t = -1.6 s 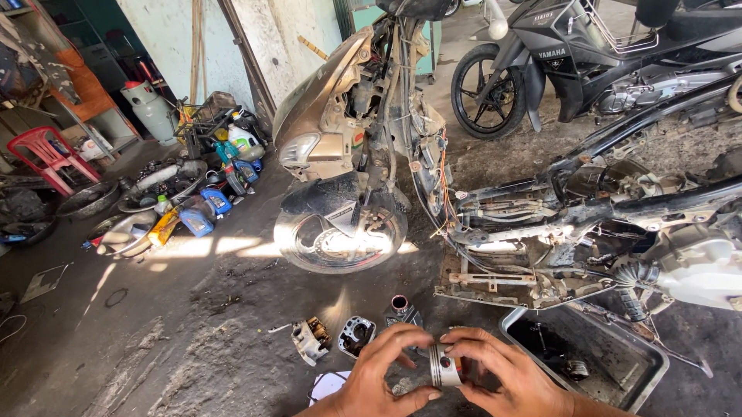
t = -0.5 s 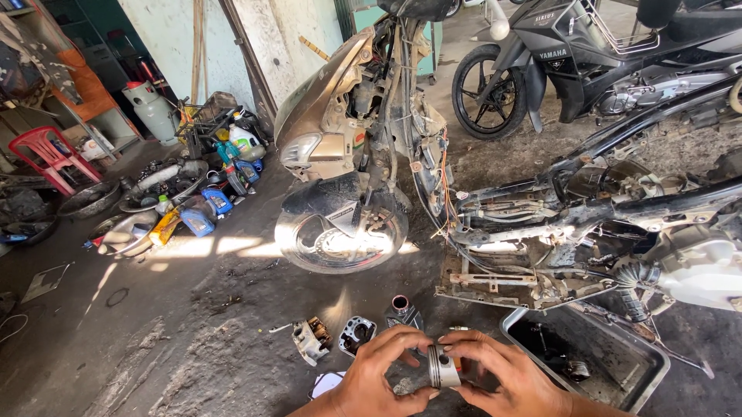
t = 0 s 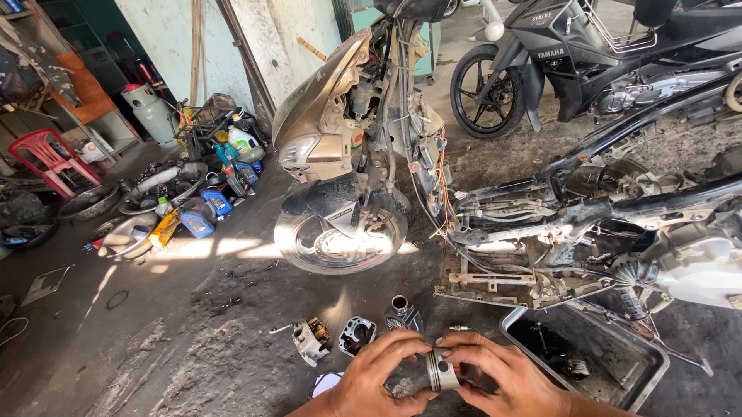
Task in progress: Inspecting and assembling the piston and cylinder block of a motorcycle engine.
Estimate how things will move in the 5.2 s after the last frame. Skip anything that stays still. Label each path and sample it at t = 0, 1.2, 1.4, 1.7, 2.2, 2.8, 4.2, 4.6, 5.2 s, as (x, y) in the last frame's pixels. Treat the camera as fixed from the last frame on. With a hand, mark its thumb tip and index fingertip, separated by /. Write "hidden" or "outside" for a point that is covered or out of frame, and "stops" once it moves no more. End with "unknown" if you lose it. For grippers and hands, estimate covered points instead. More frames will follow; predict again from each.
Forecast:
right hand: (461, 391)/(448, 353) (463, 389)/(454, 362) (462, 388)/(453, 360) (464, 385)/(454, 351) (462, 392)/(451, 347) (454, 390)/(441, 341) (454, 378)/(441, 339) (453, 391)/(443, 342) (457, 399)/(448, 351)

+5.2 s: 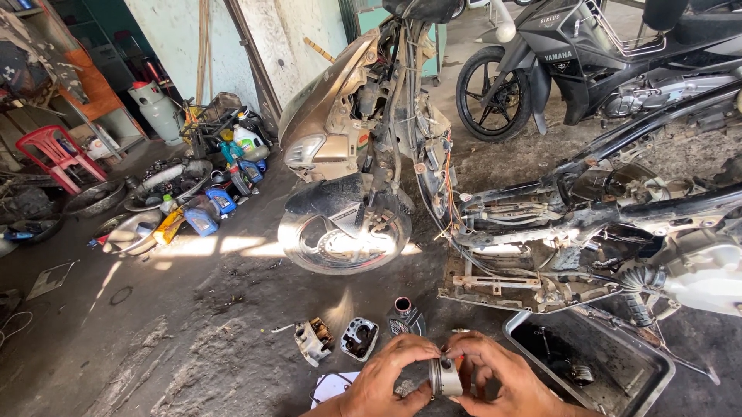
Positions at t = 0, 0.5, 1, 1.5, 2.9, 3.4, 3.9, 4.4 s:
silver piston: (445, 376) (447, 378) (450, 360) (449, 357) stops
left hand: (429, 389)/(432, 350) (431, 391)/(434, 356) (442, 393)/(442, 337) (444, 386)/(444, 332) (434, 366)/(445, 331) (437, 363)/(447, 331) stops
right hand: (460, 402)/(451, 353) (459, 401)/(452, 351) (458, 377)/(448, 340) (459, 368)/(449, 340) stops

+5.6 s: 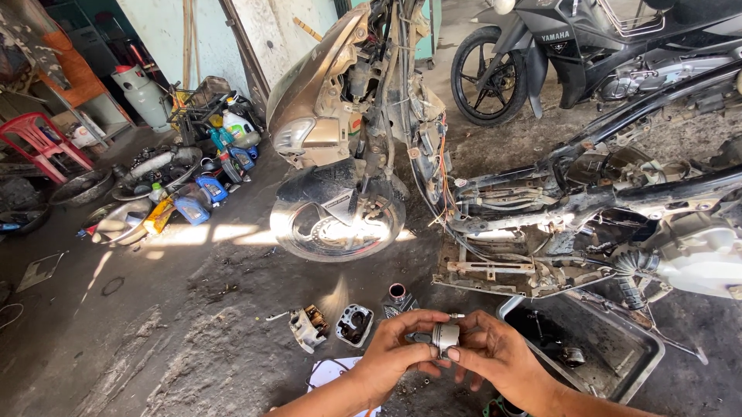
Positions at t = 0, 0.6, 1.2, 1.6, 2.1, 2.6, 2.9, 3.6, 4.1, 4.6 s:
left hand: (433, 349)/(446, 319) (432, 352)/(446, 318) (430, 347)/(446, 316) (431, 348)/(445, 321) (430, 347)/(445, 323) (432, 349)/(446, 324) (431, 350)/(447, 324) (443, 363)/(445, 323) (441, 370)/(444, 318) (441, 370)/(439, 316)
right hand: (454, 351)/(454, 337) (454, 349)/(454, 338) (454, 351)/(451, 334) (452, 356)/(449, 334) (453, 359)/(449, 338) (451, 359)/(450, 342) (451, 357)/(449, 341) (455, 354)/(448, 332) (457, 349)/(450, 329) (459, 369)/(453, 323)

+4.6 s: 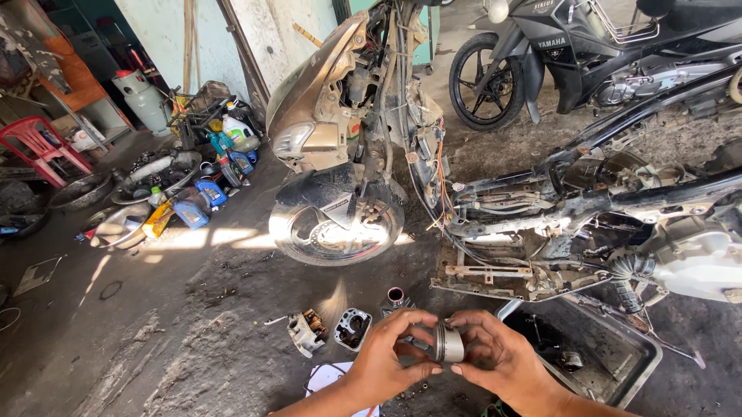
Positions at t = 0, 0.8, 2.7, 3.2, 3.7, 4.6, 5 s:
silver piston: (450, 344) (446, 355) (457, 354) (454, 343) (444, 332) (453, 323) (450, 330)
left hand: (439, 372)/(436, 318) (443, 383)/(447, 330) (459, 378)/(462, 334) (453, 365)/(456, 325) (445, 350)/(443, 318) (453, 318)/(454, 310) (451, 315)/(455, 319)

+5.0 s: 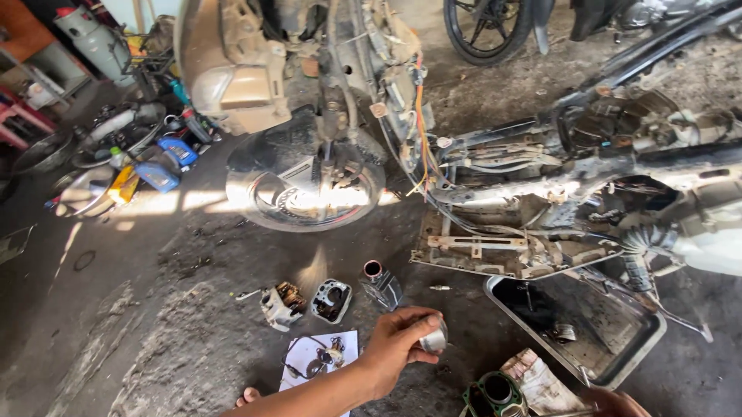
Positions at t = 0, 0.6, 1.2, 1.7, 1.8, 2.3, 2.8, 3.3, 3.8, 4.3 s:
silver piston: (432, 335) (435, 379) (510, 314) (556, 334) (561, 337) (567, 341) (576, 359) (560, 374) (537, 371) (538, 361)
finned cylinder block with green gasket: (495, 397) (495, 397) (495, 397) (495, 397) (495, 397) (495, 404) (495, 400) (482, 393) (447, 397) (518, 397)
left hand: (434, 319)/(440, 319) (435, 361)/(444, 360) outside unknown

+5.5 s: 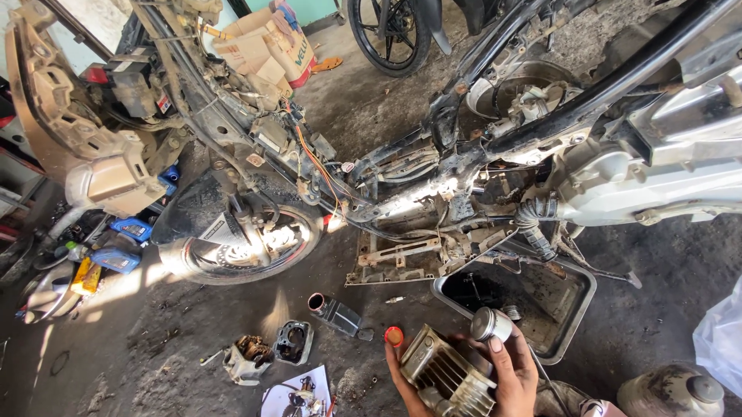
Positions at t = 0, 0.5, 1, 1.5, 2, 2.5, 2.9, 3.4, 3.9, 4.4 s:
silver piston: (492, 326) (498, 326) (514, 319) (393, 310) (420, 312) (434, 325) (430, 328) (424, 333) (406, 342) (362, 379)
right hand: (494, 341)/(498, 318) (507, 342)/(505, 315) (529, 332)/(526, 298) (392, 328)/(391, 309) (430, 326)/(419, 306) (453, 333)/(427, 322) (439, 329)/(411, 324) (435, 341)/(423, 329) (412, 352)/(412, 330) (368, 397)/(386, 341)

